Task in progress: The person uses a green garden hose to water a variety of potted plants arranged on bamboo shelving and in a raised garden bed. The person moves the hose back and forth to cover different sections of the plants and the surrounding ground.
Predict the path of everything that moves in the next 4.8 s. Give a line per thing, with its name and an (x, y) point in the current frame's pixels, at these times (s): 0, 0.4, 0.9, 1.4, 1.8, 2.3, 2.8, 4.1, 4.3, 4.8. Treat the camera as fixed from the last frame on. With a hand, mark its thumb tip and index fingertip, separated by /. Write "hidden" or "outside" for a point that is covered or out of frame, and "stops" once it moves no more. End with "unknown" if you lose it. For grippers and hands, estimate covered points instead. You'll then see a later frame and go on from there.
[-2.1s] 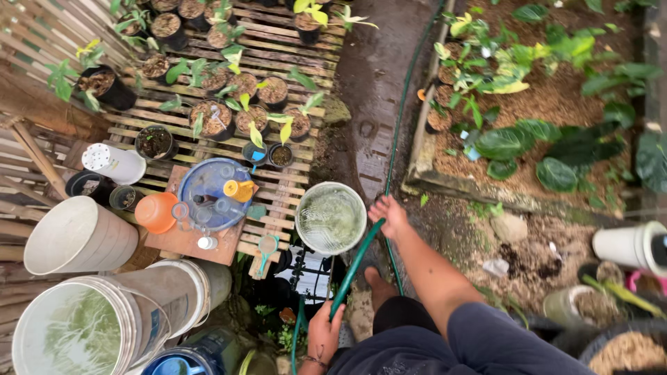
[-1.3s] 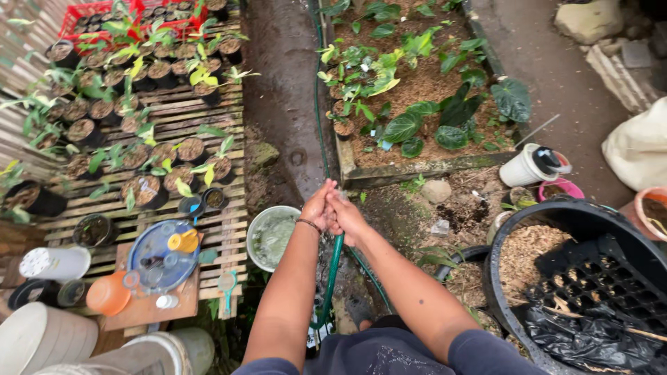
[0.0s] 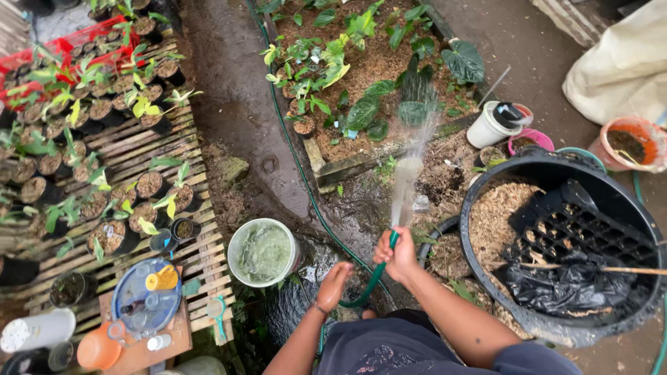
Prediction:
green garden hose: (373, 283) (378, 303) (374, 319) (379, 336) (381, 346) (402, 344) (416, 332) (425, 299) (422, 300) (412, 301)
left hand: (346, 265)/(354, 268) (296, 323)/(301, 327) (295, 338)/(297, 343) (295, 340)/(298, 342) (299, 328)/(302, 327) (304, 317)/(309, 314) (309, 312)/(312, 309) (330, 282)/(333, 279) (329, 281)/(333, 279) (324, 283)/(327, 282)
right hand: (396, 226)/(392, 247) (405, 246)/(399, 264) (397, 264)/(390, 284) (402, 277)/(397, 298) (402, 286)/(398, 309) (431, 280)/(425, 302) (443, 267)/(439, 289) (440, 239)/(440, 260) (435, 239)/(436, 258) (415, 237)/(418, 256)

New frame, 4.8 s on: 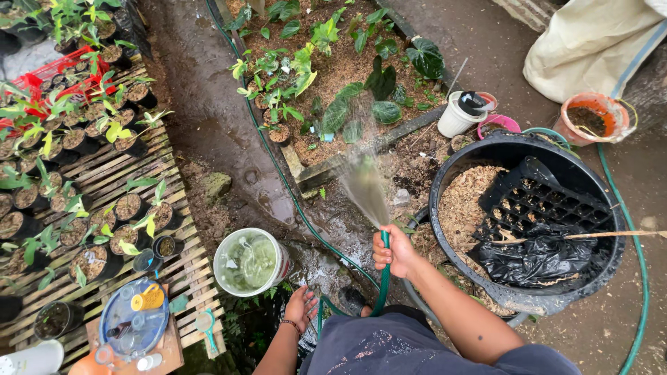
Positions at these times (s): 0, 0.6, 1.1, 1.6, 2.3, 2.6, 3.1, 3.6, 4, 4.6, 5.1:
green garden hose: (384, 289) (372, 290) (374, 292) (371, 294) (373, 297) (373, 297) (369, 298) (370, 299) (373, 297) stops
right hand: (382, 227)/(386, 245) (373, 231)/(376, 249) (374, 233)/(378, 250) (372, 239)/(375, 255) (375, 240)/(378, 257) (376, 241)/(379, 256) (365, 243)/(369, 257) (379, 244)/(379, 259) (388, 239)/(388, 253) (395, 236)/(392, 252) (393, 236)/(391, 251)

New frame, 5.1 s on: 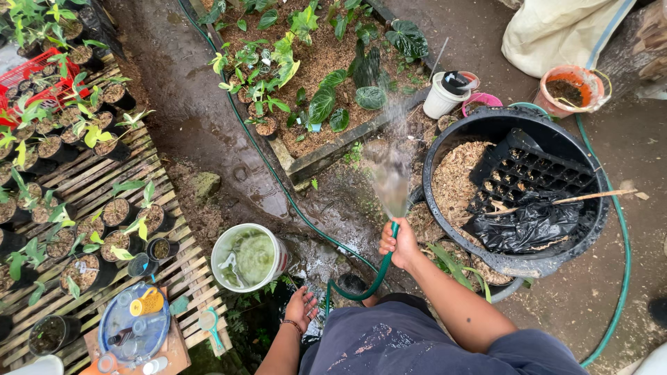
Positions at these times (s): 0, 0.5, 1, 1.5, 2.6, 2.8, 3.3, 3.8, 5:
green garden hose: (380, 276) (387, 271) (394, 264) (400, 258) (395, 262) (396, 262) (389, 263) (376, 274) (405, 248)
left hand: (303, 284)/(308, 283) (305, 283)/(310, 281) (308, 277)/(313, 276) (309, 276)/(314, 275) (307, 279)/(312, 278) (310, 278)/(314, 276) (333, 254)/(340, 250) (369, 170)/(372, 167) (282, 310)/(281, 317)
right hand: (394, 219)/(393, 234) (397, 211)/(398, 226) (405, 200)/(407, 217) (413, 194)/(415, 210) (400, 200)/(404, 217) (400, 203)/(402, 220) (404, 206)/(402, 222) (385, 226)/(381, 242) (416, 188)/(416, 204)

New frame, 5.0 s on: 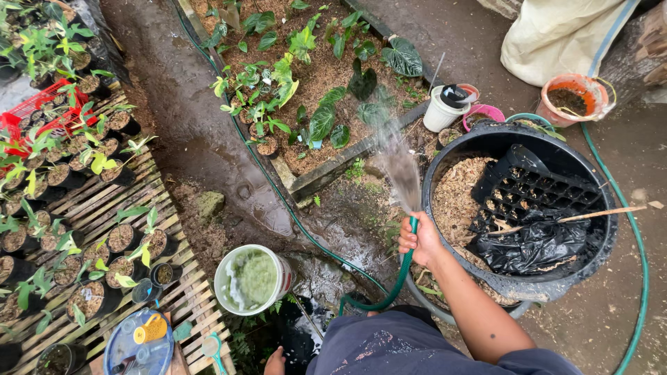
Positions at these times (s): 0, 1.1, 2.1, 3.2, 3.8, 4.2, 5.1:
green garden hose: (402, 276) (381, 290) (357, 336) outside outside outside outside
left hand: (282, 336)/(282, 343) (337, 281)/(344, 276) (355, 351)/(362, 347) (292, 367)/(300, 353) (300, 361)/(308, 346) (312, 362)/(320, 347) outside/(311, 364)
right hand: (412, 213)/(413, 230) (379, 228)/(383, 245) (350, 281)/(350, 302) (334, 332)/(335, 358) (407, 295)/(406, 323) (401, 311)/(400, 337) (379, 326)/(382, 352)

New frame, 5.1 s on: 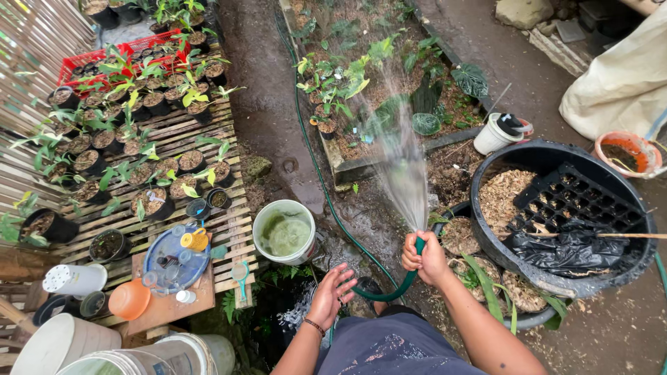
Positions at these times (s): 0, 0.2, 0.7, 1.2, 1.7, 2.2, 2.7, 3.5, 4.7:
green garden hose: (404, 285) (404, 287) (407, 284) (423, 272) (426, 285) (400, 301) (416, 296) (435, 301) (490, 239)
left hand: (334, 270)/(345, 265) (333, 268)/(347, 262) (365, 282)/(374, 279) (360, 302)/(352, 299) (322, 334)/(316, 333) (326, 352)/(320, 359) (320, 341)/(315, 347) (324, 331)/(317, 330) (362, 256)/(355, 253)
right hand: (420, 231)/(417, 252) (418, 230)/(416, 251) (421, 226)/(419, 247) (469, 184)/(468, 212) (447, 178)/(436, 194) (352, 191)/(362, 196) (437, 181)/(437, 194) (463, 199)/(458, 214) (494, 151)/(496, 165)

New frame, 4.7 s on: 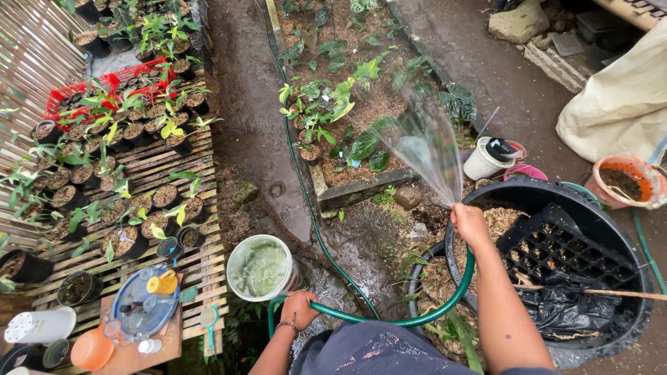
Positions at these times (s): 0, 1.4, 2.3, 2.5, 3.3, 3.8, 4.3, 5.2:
green garden hose: (448, 304) (449, 290) (452, 301) (452, 302) (453, 302) (454, 302) (456, 304) (458, 310)
right hand: (453, 207)/(455, 223) (447, 202)/(448, 216) (453, 211)/(455, 225) (453, 210)/(454, 225) (455, 214)/(456, 228) (452, 213)/(454, 227) (455, 218)/(457, 232) (459, 221)/(458, 235)

